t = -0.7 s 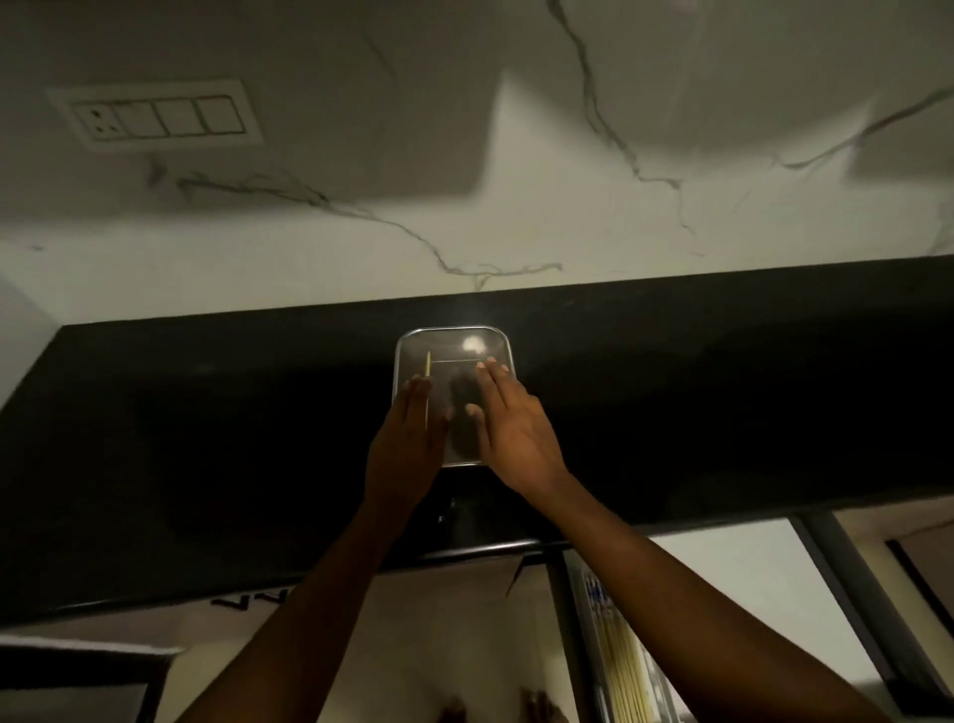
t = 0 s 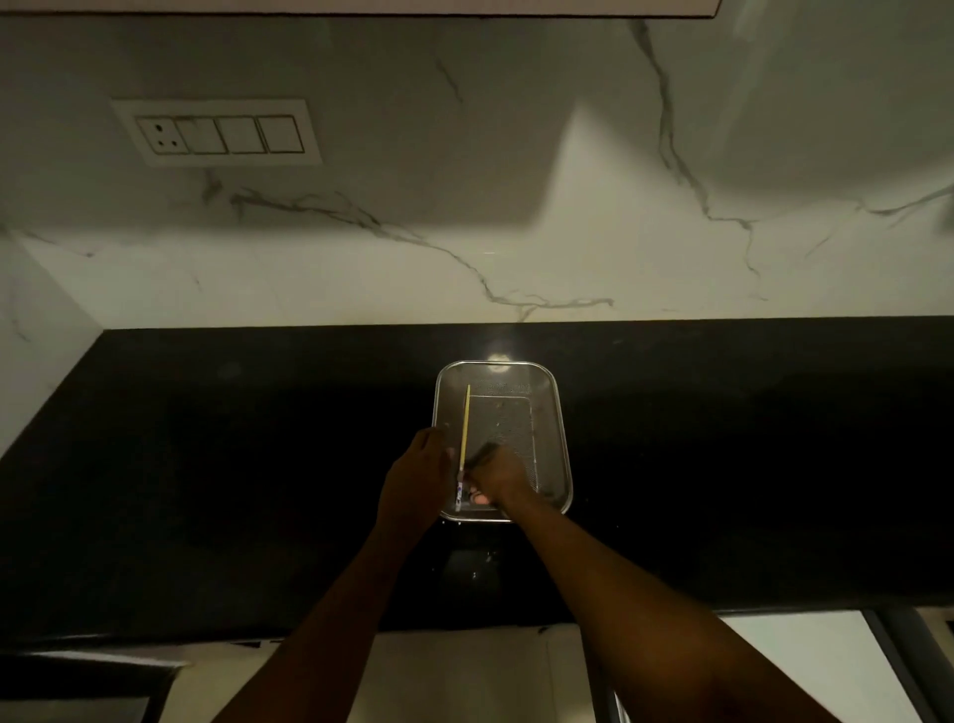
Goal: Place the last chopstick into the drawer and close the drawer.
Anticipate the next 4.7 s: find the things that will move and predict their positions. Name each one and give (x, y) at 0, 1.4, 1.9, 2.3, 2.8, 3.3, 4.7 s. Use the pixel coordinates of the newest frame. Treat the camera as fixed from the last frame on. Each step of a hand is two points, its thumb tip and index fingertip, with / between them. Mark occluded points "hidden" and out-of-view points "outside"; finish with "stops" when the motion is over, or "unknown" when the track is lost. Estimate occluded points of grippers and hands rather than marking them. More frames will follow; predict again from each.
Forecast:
wooden chopstick with blue-white top: (464, 444) (562, 502) (656, 594) (724, 685) outside hidden hidden
left hand: (447, 452)/(443, 432) (551, 476)/(550, 469) (650, 568)/(645, 558) (686, 648)/(689, 649) (627, 693)/(638, 710) (619, 713)/outside outside
right hand: (469, 468)/(472, 469) (553, 449)/(536, 438) (645, 549)/(646, 535) (713, 644)/(713, 642) (701, 720)/(685, 712) (682, 710)/(675, 704) (684, 722)/(677, 720)

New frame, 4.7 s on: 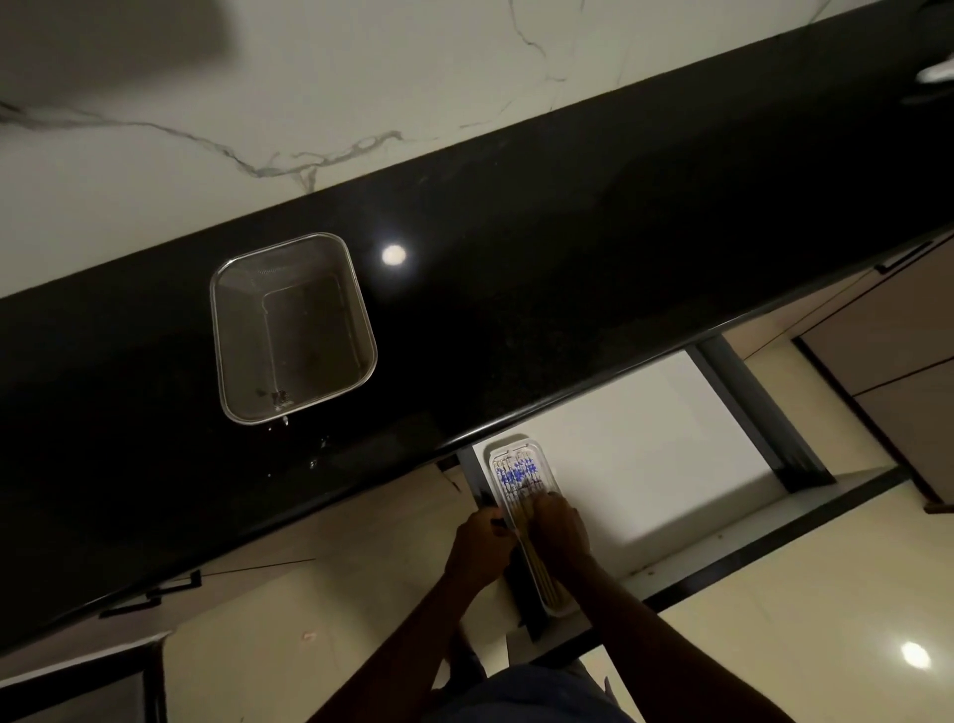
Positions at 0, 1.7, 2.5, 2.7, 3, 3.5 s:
kitchen drawer with black handle: (645, 477) (632, 448) (587, 401) (584, 394) (582, 395) (574, 399)
left hand: (519, 531)/(511, 519) (556, 590)/(564, 557) (489, 530)/(487, 479) (488, 474)/(490, 429) (520, 494)/(493, 429) (523, 478)/(503, 442)
right hand: (536, 501)/(537, 501) (645, 513)/(643, 515) (583, 404)/(581, 421) (577, 398)/(577, 415) (574, 410)/(574, 412) (575, 404)/(569, 419)

